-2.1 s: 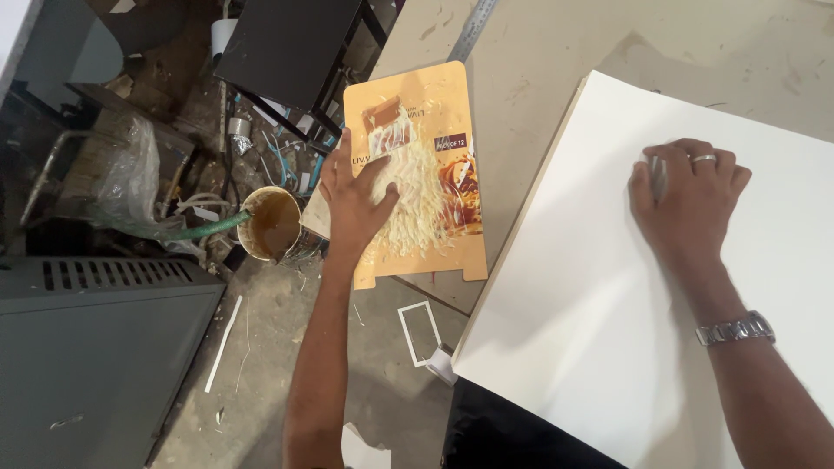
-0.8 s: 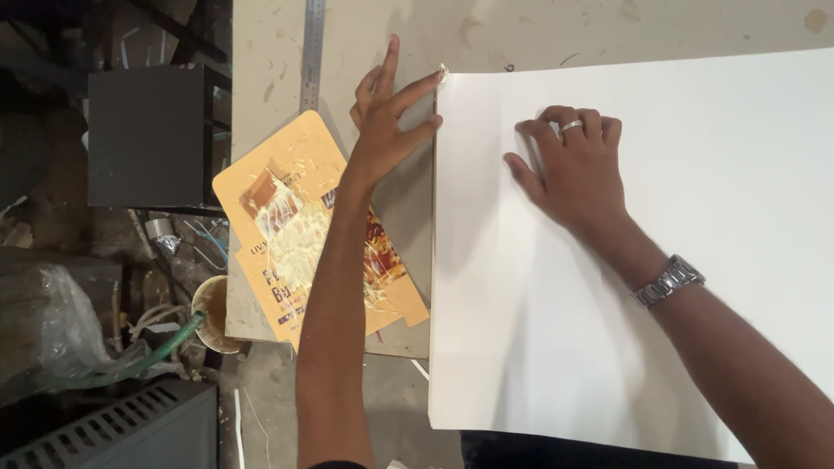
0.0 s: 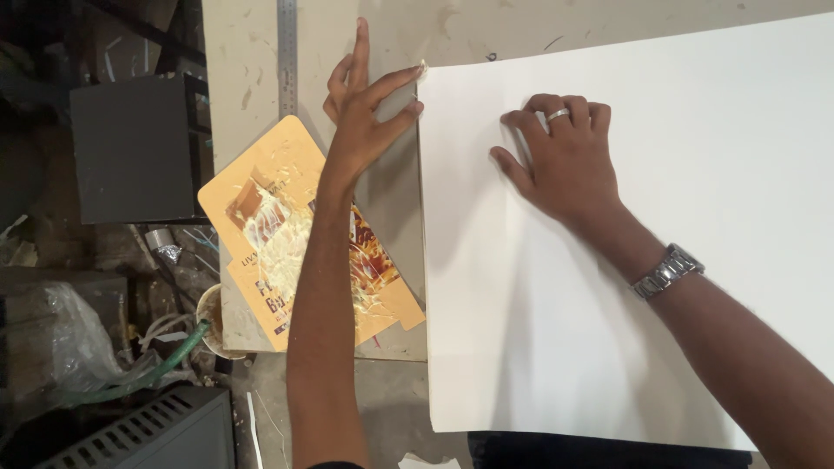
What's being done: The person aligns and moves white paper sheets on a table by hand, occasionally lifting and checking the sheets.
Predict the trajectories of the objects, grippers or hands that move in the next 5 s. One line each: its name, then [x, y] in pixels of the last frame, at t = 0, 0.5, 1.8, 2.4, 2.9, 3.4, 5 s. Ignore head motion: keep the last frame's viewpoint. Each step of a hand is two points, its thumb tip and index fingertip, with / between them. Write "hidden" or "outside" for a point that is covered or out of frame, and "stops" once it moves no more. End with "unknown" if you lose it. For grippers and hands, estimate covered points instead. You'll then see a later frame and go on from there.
left hand: [421, 116]/[421, 83] [411, 158]/[421, 134] [400, 118]/[418, 101] [403, 117]/[418, 79] [404, 174]/[429, 148] [418, 267]/[436, 245] [416, 414]/[439, 403]
right hand: [498, 152]/[513, 119] [494, 158]/[513, 119] [496, 156]/[514, 119] [498, 153]/[516, 116] [501, 148]/[522, 116] [513, 144]/[532, 118] [527, 133]/[555, 140]

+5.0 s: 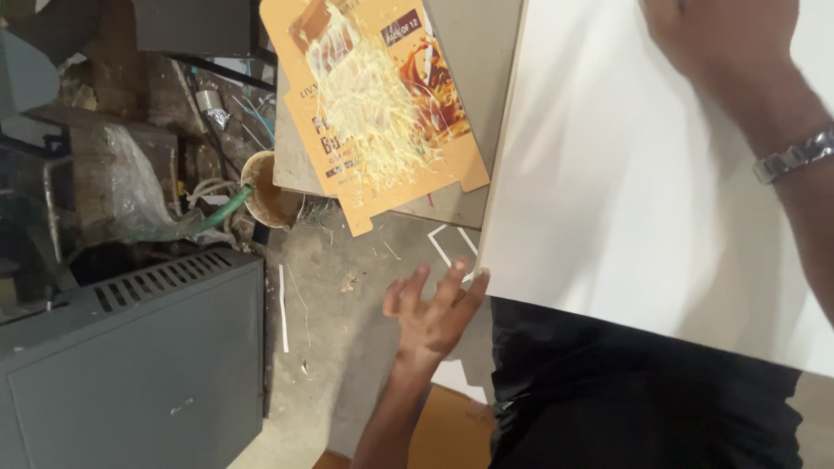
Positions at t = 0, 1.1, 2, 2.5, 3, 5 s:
left hand: [449, 286]/[476, 276] [359, 117]/[346, 87] [389, 216]/[389, 190] [478, 223]/[494, 202] [456, 283]/[472, 277] [487, 232]/[504, 220]
right hand: outside/[677, 13] outside outside outside unknown

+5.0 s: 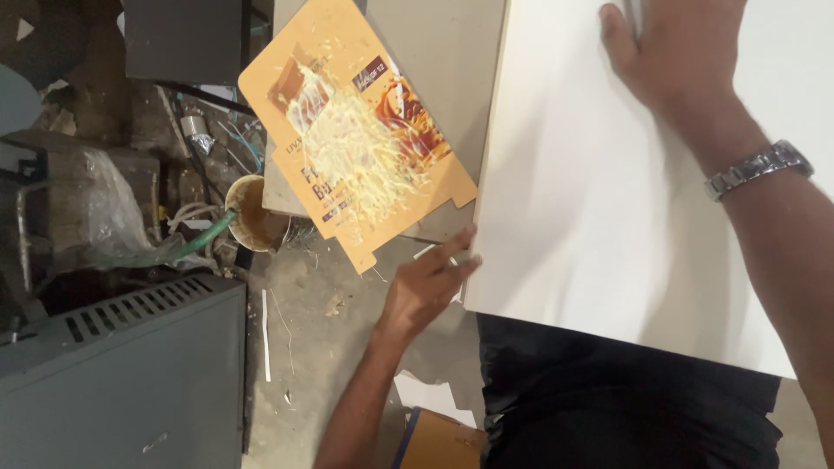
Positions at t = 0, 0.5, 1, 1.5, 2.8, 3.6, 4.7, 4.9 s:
large white paper sheet: [665, 156] [665, 156] [665, 156] [665, 156] [739, 182] outside outside outside
left hand: [461, 269]/[476, 257] [454, 320]/[463, 292] [506, 53]/outside [524, 9]/outside [621, 360]/[678, 345] [539, 260]/[495, 224] [538, 270]/[471, 230] [537, 271]/[473, 231]

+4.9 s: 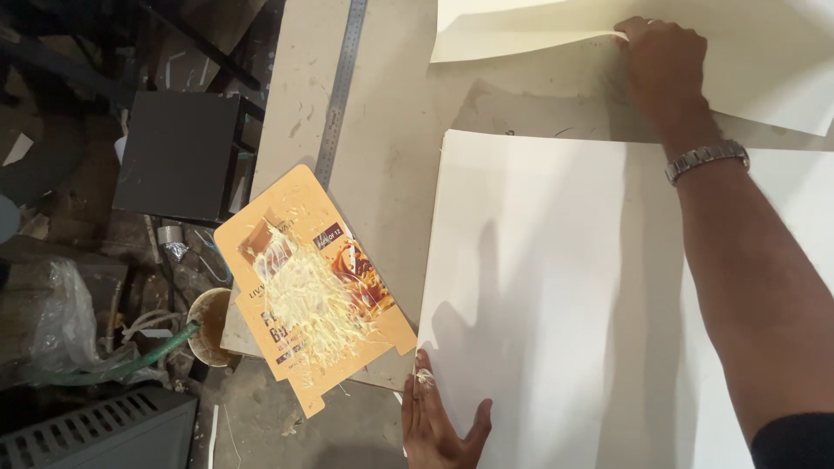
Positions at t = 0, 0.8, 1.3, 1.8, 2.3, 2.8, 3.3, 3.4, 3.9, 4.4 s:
large white paper sheet: [652, 36] [683, 9] outside [666, 53] [666, 53] [666, 53] hidden hidden hidden hidden
large white paper sheet: [625, 315] [625, 315] [625, 315] [651, 307] [654, 306] [648, 301] [622, 287] stops
left hand: [483, 403]/[422, 369] [481, 401]/[424, 373] [483, 396]/[422, 368] [488, 395]/[433, 355] [472, 462]/[441, 378] [454, 457]/[418, 377] [458, 462]/[407, 376] [448, 450]/[388, 374] [347, 247]/[343, 245] [317, 235]/[324, 230]
right hand: [621, 38]/[627, 33] [597, 38]/outside [578, 56]/[609, 11] [554, 168]/[569, 128] [539, 165]/[560, 130] [538, 162]/[565, 134] [492, 212]/[463, 191] [446, 250]/[417, 234] [382, 289]/[374, 273] [390, 291]/[383, 273]

